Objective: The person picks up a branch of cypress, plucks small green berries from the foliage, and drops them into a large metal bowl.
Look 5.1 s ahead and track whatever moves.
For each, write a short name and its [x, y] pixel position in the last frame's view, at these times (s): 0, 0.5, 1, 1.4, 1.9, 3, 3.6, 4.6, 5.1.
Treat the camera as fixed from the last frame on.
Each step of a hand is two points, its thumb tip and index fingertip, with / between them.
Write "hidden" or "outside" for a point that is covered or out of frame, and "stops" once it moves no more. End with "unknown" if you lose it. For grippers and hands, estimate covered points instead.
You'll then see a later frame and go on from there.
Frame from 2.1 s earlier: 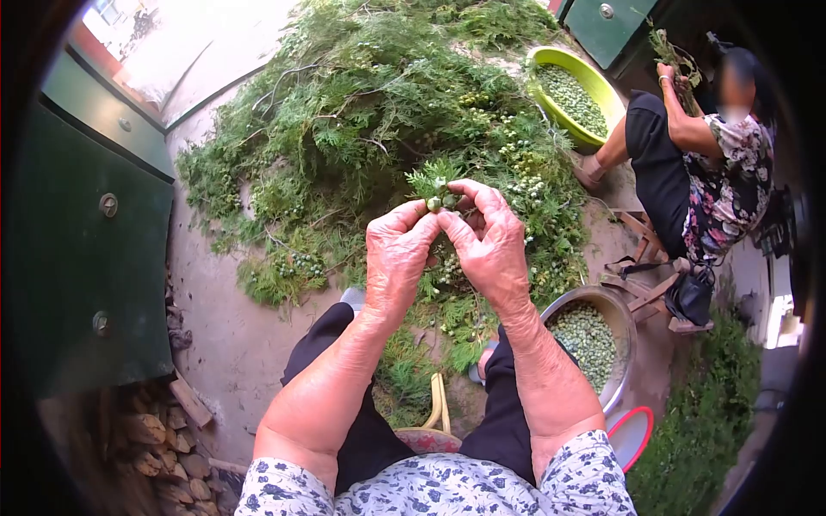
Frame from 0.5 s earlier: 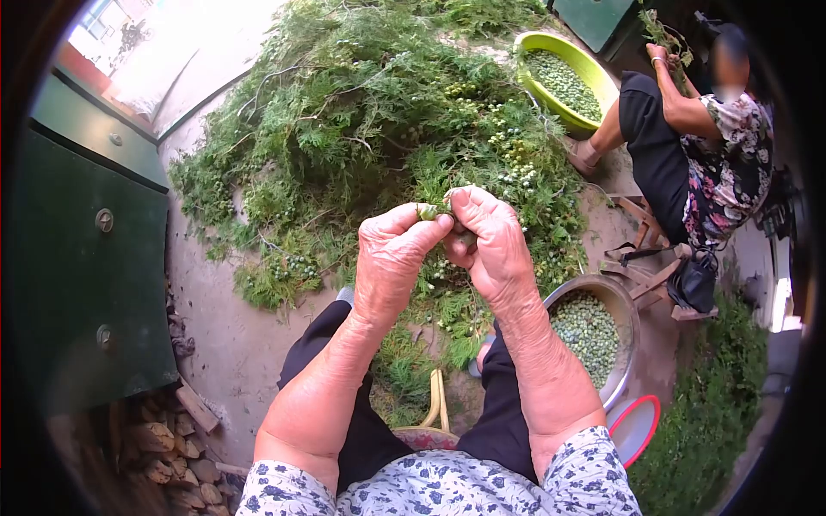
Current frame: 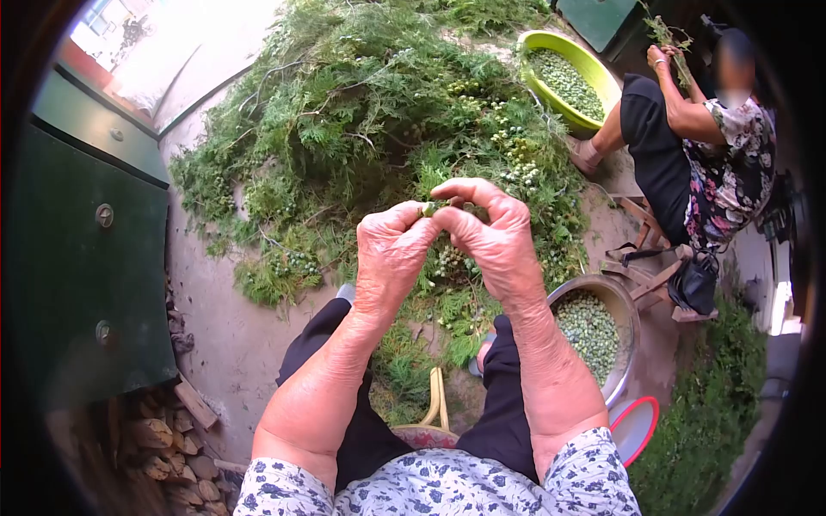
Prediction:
small cypress sprig: [431, 206] [421, 177] [418, 221] [433, 280] hidden hidden hidden hidden hidden
cypress branch with green berries: hidden hidden hidden hidden [468, 317] [468, 360] [484, 310] [434, 366] [440, 365]
left hand: [438, 215]/[436, 225] [417, 194]/[424, 203] [416, 239]/[414, 241] [419, 302]/[423, 289] [394, 342]/[395, 333] [410, 301]/[419, 266] [428, 342]/[428, 329] [389, 415]/[387, 429] [412, 404]/[410, 413]
right hand: [439, 217]/[438, 200] [518, 183]/[506, 184] [605, 320]/[601, 311] [597, 275]/[593, 265] [479, 288]/[484, 289] [476, 374]/[474, 364] [519, 378]/[527, 366] [474, 412]/[468, 405] [470, 403]/[464, 382]

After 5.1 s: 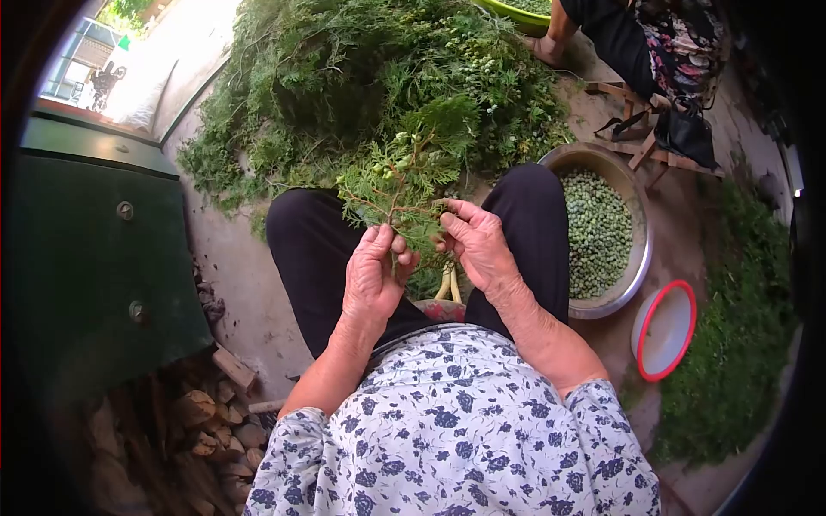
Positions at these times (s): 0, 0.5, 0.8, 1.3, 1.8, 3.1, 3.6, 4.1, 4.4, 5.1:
cypress branch with green berries: [403, 178] [410, 193] [404, 199] [407, 201] [399, 202] [419, 202] [422, 203] [421, 204] [422, 200] [419, 196]
left hand: [386, 222]/[387, 234] [393, 227]/[384, 244] [391, 225]/[388, 240] [401, 233]/[389, 246] [395, 233]/[379, 253] [403, 239]/[399, 248] [408, 240]/[405, 241] [412, 240]/[411, 240] [414, 233]/[411, 236] [408, 228]/[412, 240]
right hand: [445, 216]/[437, 202] [448, 230]/[440, 207] [448, 225]/[435, 210] [442, 229]/[435, 212] [474, 197]/[470, 186] [426, 221]/[419, 211] [432, 222]/[427, 209] [424, 230]/[417, 219] [437, 220]/[436, 215] [427, 235]/[421, 229]

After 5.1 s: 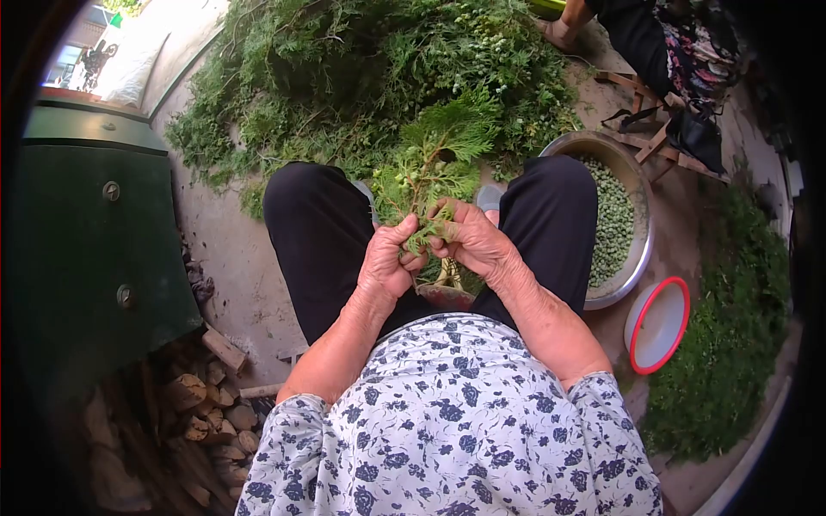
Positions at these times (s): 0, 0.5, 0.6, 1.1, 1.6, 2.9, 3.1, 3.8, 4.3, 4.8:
cypress branch with green berries: [429, 178] [389, 160] [384, 153] [383, 151] [392, 182] [433, 218] [430, 217] [435, 227] [443, 233] [442, 234]
left hand: [416, 213]/[419, 225] [382, 195]/[385, 217] [380, 194]/[384, 215] [377, 195]/[390, 197] [385, 201]/[388, 205] [428, 216]/[430, 224] [421, 215]/[420, 227] [433, 221]/[427, 235] stops
right hand: [437, 222]/[429, 215] [618, 180]/[617, 166] [638, 196]/[637, 184] [579, 203]/[566, 197] [452, 227]/[450, 235] [444, 234]/[441, 216] [445, 229]/[444, 217] [443, 228]/[449, 213] [451, 221]/[451, 217] [451, 227]/[453, 214]

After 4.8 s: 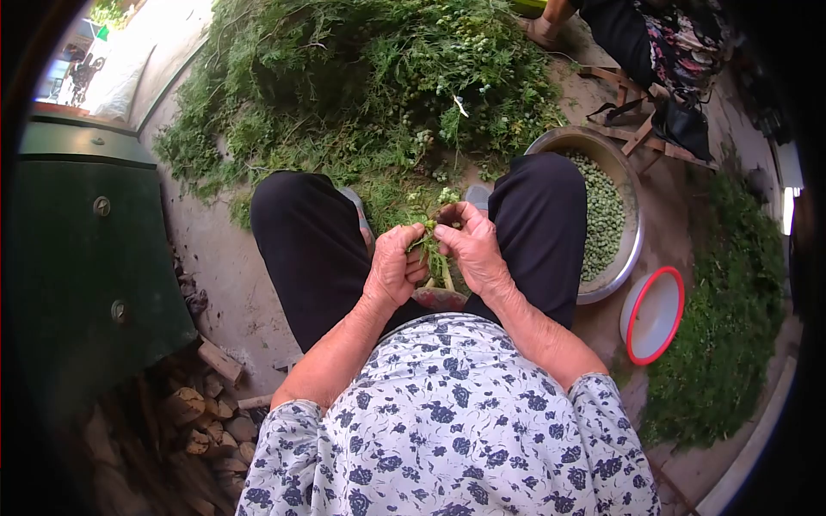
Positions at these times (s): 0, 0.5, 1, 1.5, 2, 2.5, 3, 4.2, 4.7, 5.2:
cypress branch with green berries: [430, 235] [426, 235] [424, 234] [425, 234] [431, 237] [424, 240] [432, 237] [393, 213] [394, 204] [430, 167]
left hand: [420, 228]/[411, 237] [424, 228]/[415, 237] [417, 220]/[411, 231] [426, 225]/[420, 235] [434, 234]/[425, 242] [420, 228]/[419, 241] [424, 234]/[425, 244] [367, 206]/[388, 209] [362, 204]/[387, 202] [383, 211]/[382, 189]
right hand: [439, 228]/[440, 215] [433, 229]/[433, 216] [619, 200]/[627, 188] [621, 192]/[623, 186] [445, 202]/[448, 189] [618, 190]/[625, 177] [461, 220]/[451, 209] [619, 195]/[614, 185] [436, 227]/[435, 241] [433, 239]/[434, 250]

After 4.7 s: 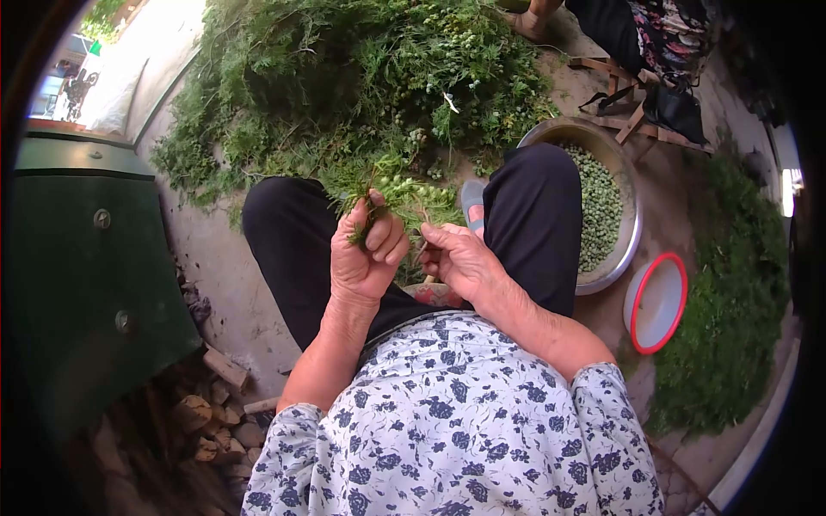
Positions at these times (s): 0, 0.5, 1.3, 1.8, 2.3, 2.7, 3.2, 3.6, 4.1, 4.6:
cypress branch with green berries: [385, 200] [420, 162] [408, 159] [382, 182] [376, 188] [377, 191] [391, 187] [377, 194] [376, 190] [395, 198]
left hand: [352, 200]/[376, 197] [376, 209]/[374, 187] [394, 207]/[382, 198] [408, 209]/[406, 206] [402, 215]/[401, 201] [406, 223]/[408, 208] [421, 222]/[423, 213] [405, 223]/[406, 213] [410, 222]/[408, 208] [417, 229]/[414, 208]
right hand: [428, 222]/[429, 235] [427, 234]/[428, 244] [418, 235]/[418, 244] [411, 253]/[412, 254] [444, 188]/[440, 173] [425, 203]/[417, 183] [435, 200]/[436, 188] [530, 152]/[535, 142] [633, 207]/[639, 196] [465, 203]/[452, 195]

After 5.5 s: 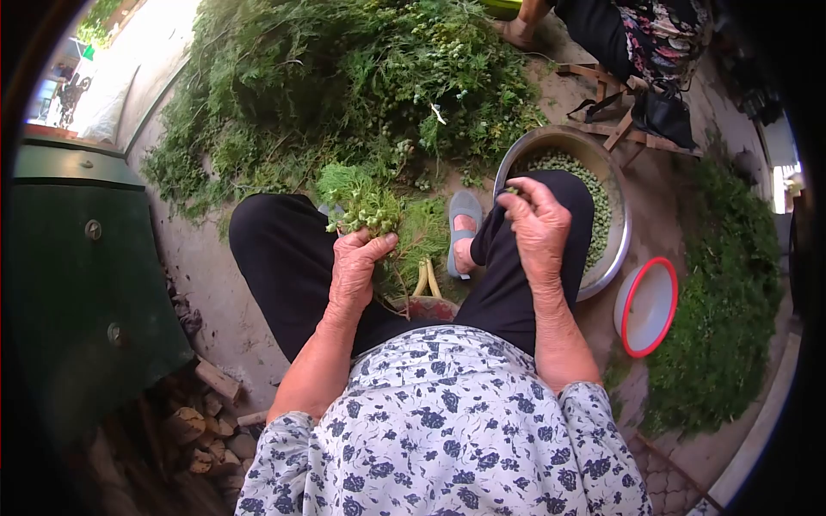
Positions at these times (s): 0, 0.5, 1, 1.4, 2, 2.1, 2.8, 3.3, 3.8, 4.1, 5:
cypress branch with green berries: [366, 209] [375, 209] [382, 210] [391, 219] [400, 219] [398, 219] [391, 217] [400, 221] [404, 225] [395, 218] [423, 230]
left hand: [395, 239]/[395, 227] [401, 237]/[402, 233] [419, 247]/[416, 243] [408, 245]/[409, 254] [409, 243]/[409, 254] [411, 246]/[409, 257] [409, 243]/[406, 253] [401, 242]/[413, 245] [411, 248]/[417, 252] [406, 243]/[405, 254] [426, 258]/[420, 263]
right hand: [506, 196]/[509, 182] [615, 214]/[621, 200] [417, 227]/[421, 211] [457, 194]/[452, 193] [428, 230]/[426, 220] [433, 224]/[435, 215] [420, 232]/[418, 230] [446, 222]/[443, 218] [429, 238]/[424, 235] [497, 200]/[497, 191] [440, 218]/[434, 220]

